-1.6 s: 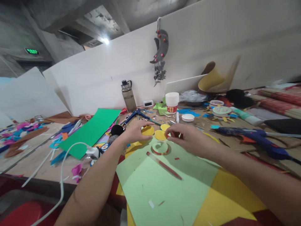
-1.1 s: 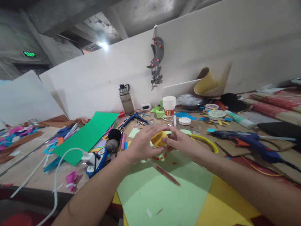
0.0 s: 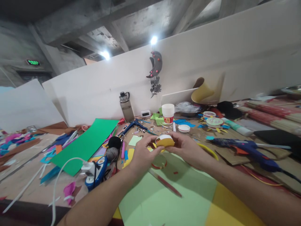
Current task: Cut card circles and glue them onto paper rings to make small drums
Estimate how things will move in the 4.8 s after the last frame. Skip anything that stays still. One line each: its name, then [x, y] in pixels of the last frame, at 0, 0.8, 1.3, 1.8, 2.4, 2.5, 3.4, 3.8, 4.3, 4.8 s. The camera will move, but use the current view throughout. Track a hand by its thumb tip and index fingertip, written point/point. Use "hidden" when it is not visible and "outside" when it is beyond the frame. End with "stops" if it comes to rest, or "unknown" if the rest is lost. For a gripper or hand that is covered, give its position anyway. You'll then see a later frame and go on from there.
left hand: [163, 146]/[161, 140] [164, 147]/[161, 139] [161, 146]/[160, 138] [160, 144]/[159, 137] [163, 144]/[160, 137] [164, 145]/[161, 138] [167, 147]/[165, 137] [165, 145]/[165, 135] [165, 145]/[163, 133] [165, 147]/[162, 136]
right hand: [164, 147]/[161, 139] [165, 145]/[162, 138] [165, 143]/[163, 135] [165, 144]/[163, 135] [165, 142]/[163, 135] [165, 142]/[162, 135] [167, 137]/[170, 136] [166, 138]/[171, 138] [165, 139]/[171, 139] [166, 140]/[163, 134]

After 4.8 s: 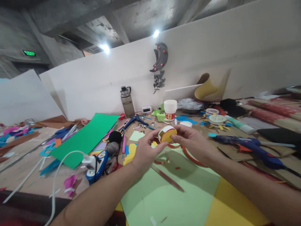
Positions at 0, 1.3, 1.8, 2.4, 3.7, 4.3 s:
white paper ring drum body: [165, 131] [161, 135] stops
left hand: [167, 142]/[164, 131] [169, 148]/[163, 126] [171, 151]/[163, 127] [171, 151]/[164, 127] [166, 142]/[164, 127] [168, 146]/[165, 127]
right hand: [169, 135]/[165, 129] [165, 147]/[161, 126] stops

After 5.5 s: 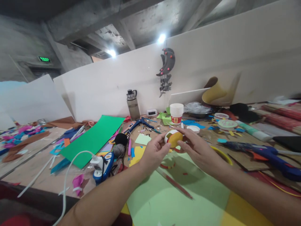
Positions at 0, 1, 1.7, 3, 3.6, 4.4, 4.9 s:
yellow card lid with red rim: [175, 139] [176, 139] [174, 139] [174, 138] [172, 140] [176, 146] [163, 134]
left hand: [174, 142]/[175, 133] [171, 143]/[174, 134] [174, 145]/[170, 128] [172, 140]/[172, 130] [172, 142]/[170, 134] [176, 144]/[174, 140] [164, 134]/[163, 132]
right hand: [177, 140]/[172, 128] [178, 137]/[173, 129] [174, 146]/[170, 129] [174, 145]/[172, 128] [176, 141]/[172, 138] [177, 141]/[175, 138] [189, 125]/[189, 118]

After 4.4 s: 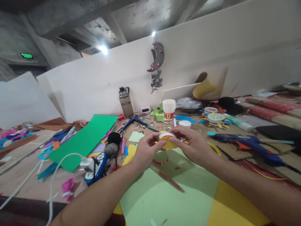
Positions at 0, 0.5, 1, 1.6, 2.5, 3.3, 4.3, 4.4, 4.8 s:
yellow card lid with red rim: [168, 142] [155, 131] [165, 140] [166, 135] [165, 137] [166, 137] stops
white paper ring drum body: [166, 135] [164, 137] [162, 138] [159, 138] [161, 136] stops
left hand: [167, 141]/[166, 136] [156, 130]/[155, 129] [165, 138]/[163, 136] [157, 132]/[163, 129] [165, 140]/[160, 128] [171, 145]/[165, 125] [166, 141]/[160, 124] [169, 144]/[162, 125] [168, 143]/[162, 124]
right hand: [168, 137]/[166, 134] [179, 121]/[180, 114] [163, 148]/[160, 128] [162, 145]/[160, 125] [164, 145]/[159, 124] [168, 142]/[163, 125] [166, 143]/[163, 124] [166, 143]/[162, 125] [164, 142]/[162, 123]

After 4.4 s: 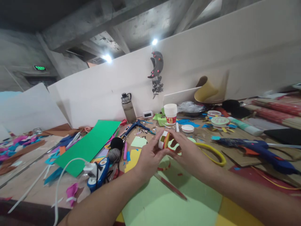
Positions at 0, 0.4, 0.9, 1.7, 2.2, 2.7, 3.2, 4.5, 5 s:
white paper ring drum body: [162, 140] [162, 139] [161, 141] [161, 146] [161, 147] [162, 140] [163, 140] [162, 141] [161, 143]
left hand: [170, 149]/[163, 130] [169, 148]/[163, 129] [170, 152]/[164, 131] [158, 140]/[167, 140] [157, 137]/[165, 135] [164, 142]/[159, 126] [165, 145]/[162, 128] [156, 134]/[166, 133] [155, 134]/[168, 138]
right hand: [167, 148]/[163, 129] [165, 147]/[163, 128] [164, 149]/[161, 132] [168, 148]/[160, 137] [167, 145]/[162, 135] [166, 144]/[164, 131] [166, 146]/[163, 131] [172, 135]/[166, 129] [170, 139]/[163, 135]

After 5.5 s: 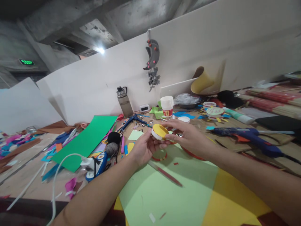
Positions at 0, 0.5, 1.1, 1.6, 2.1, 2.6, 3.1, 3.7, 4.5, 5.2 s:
yellow card lid with red rim: [160, 131] [161, 132] [163, 133] [163, 132] [165, 134] [162, 131] [153, 124] [156, 126] [159, 129] [165, 123]
white paper ring drum body: [157, 135] [158, 136] [159, 137] [158, 134] [160, 133] [157, 132] [152, 129] [155, 132] [155, 136] [151, 130]
left hand: [151, 128]/[163, 131] [152, 128]/[164, 132] [154, 129]/[163, 130] [157, 134]/[158, 122] [160, 140]/[159, 123] [158, 137]/[155, 121] [144, 125]/[154, 123] [148, 126]/[158, 125] [150, 128]/[158, 126] [145, 126]/[154, 124]
right hand: [165, 134]/[158, 125] [165, 136]/[156, 125] [165, 142]/[155, 123] [168, 139]/[158, 120] [168, 136]/[163, 125] [168, 134]/[163, 122] [168, 132]/[162, 119] [168, 132]/[160, 123] [165, 136]/[158, 122] [167, 132]/[163, 116]

